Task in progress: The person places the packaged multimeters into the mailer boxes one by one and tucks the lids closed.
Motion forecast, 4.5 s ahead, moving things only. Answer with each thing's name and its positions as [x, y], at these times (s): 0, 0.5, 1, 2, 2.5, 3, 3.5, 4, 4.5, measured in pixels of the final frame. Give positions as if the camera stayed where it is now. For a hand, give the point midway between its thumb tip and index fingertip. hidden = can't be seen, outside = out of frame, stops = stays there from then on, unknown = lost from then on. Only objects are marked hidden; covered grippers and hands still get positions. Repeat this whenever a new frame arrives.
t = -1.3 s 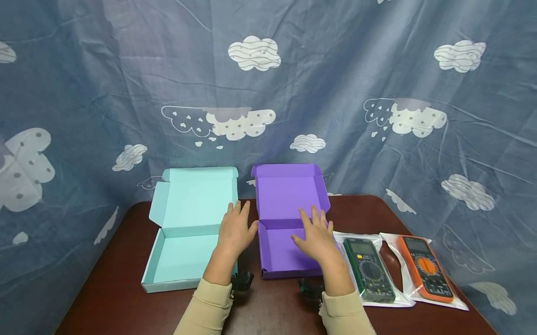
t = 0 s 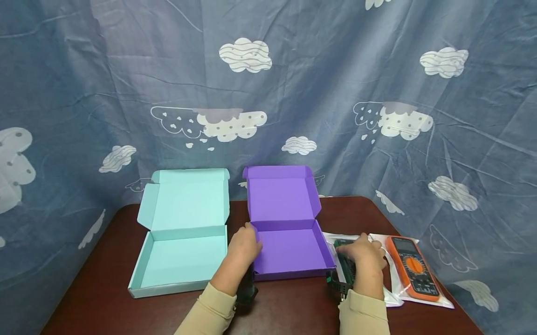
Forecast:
green multimeter in plastic bag: [351, 266] [355, 266] [356, 265] [356, 259] [358, 256] [352, 253] [342, 253] [335, 251] [325, 248]
right hand: [364, 246] [365, 257] [365, 258] [364, 243] [365, 238] [354, 239] [343, 242] [336, 242] [324, 241]

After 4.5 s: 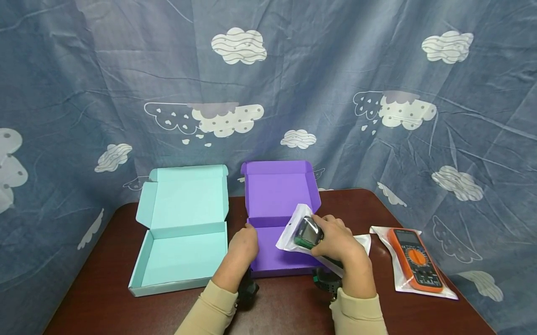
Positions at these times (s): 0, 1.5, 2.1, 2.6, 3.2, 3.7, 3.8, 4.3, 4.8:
green multimeter in plastic bag: [324, 244] [304, 239] [297, 239] [295, 241] stops
right hand: [325, 236] [297, 238] [289, 241] [286, 244] stops

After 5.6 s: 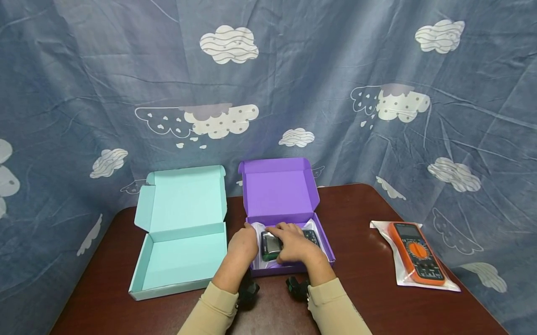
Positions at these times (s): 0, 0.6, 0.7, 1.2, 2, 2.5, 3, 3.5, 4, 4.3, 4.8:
left hand: [260, 231] [261, 233] [261, 234] [262, 233] [257, 211] [262, 209] [260, 209] [258, 210] [257, 211] stops
right hand: [283, 247] [284, 245] [285, 246] [281, 242] [325, 205] [322, 206] [321, 206] [323, 207] [328, 207] [328, 209] [335, 209]

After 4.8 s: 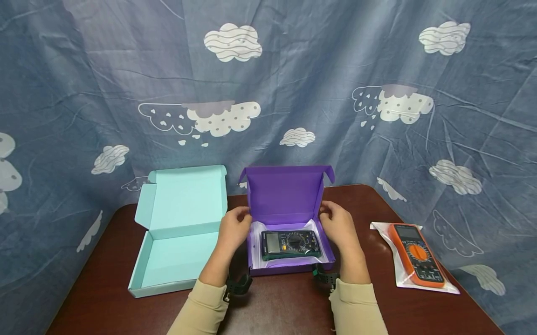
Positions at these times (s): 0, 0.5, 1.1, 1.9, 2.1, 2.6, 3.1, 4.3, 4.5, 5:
left hand: [259, 213] [253, 212] [257, 214] [256, 212] [256, 211] [257, 212] [260, 214] [261, 225] [261, 226] [261, 234]
right hand: [335, 209] [340, 207] [342, 221] [336, 209] [341, 210] [342, 206] [332, 209] [331, 221] [331, 222] [332, 226]

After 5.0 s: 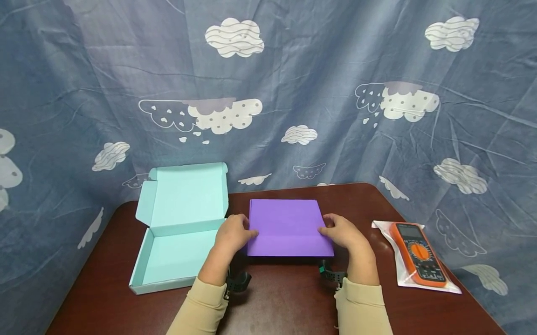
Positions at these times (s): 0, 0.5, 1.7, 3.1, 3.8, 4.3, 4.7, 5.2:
purple mailer box: [288, 229] [288, 229] [288, 229] [288, 230] [287, 229] [287, 227] [287, 226] [298, 218]
left hand: [262, 232] [263, 240] [263, 239] [265, 239] [266, 239] [267, 241] [268, 241] [285, 235]
right hand: [334, 225] [334, 230] [336, 230] [334, 238] [331, 236] [327, 236] [328, 236] [338, 227]

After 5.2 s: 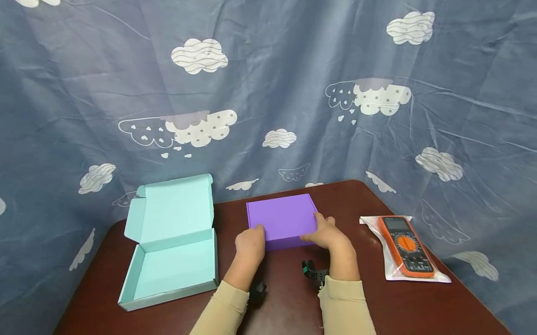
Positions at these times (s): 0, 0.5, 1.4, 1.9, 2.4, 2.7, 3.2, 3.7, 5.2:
purple mailer box: [284, 221] [305, 204] [308, 199] stops
light turquoise mailer box: [174, 241] [174, 241] [174, 241] [174, 241] [174, 241] [174, 236] [175, 236] [193, 234] [228, 228]
left hand: [269, 238] [295, 220] [271, 213] [166, 224] [134, 251] [141, 253] [142, 254] [163, 251] [202, 245]
right hand: [321, 227] [329, 220] [325, 204] [313, 205] [313, 206] [313, 206] [314, 207] stops

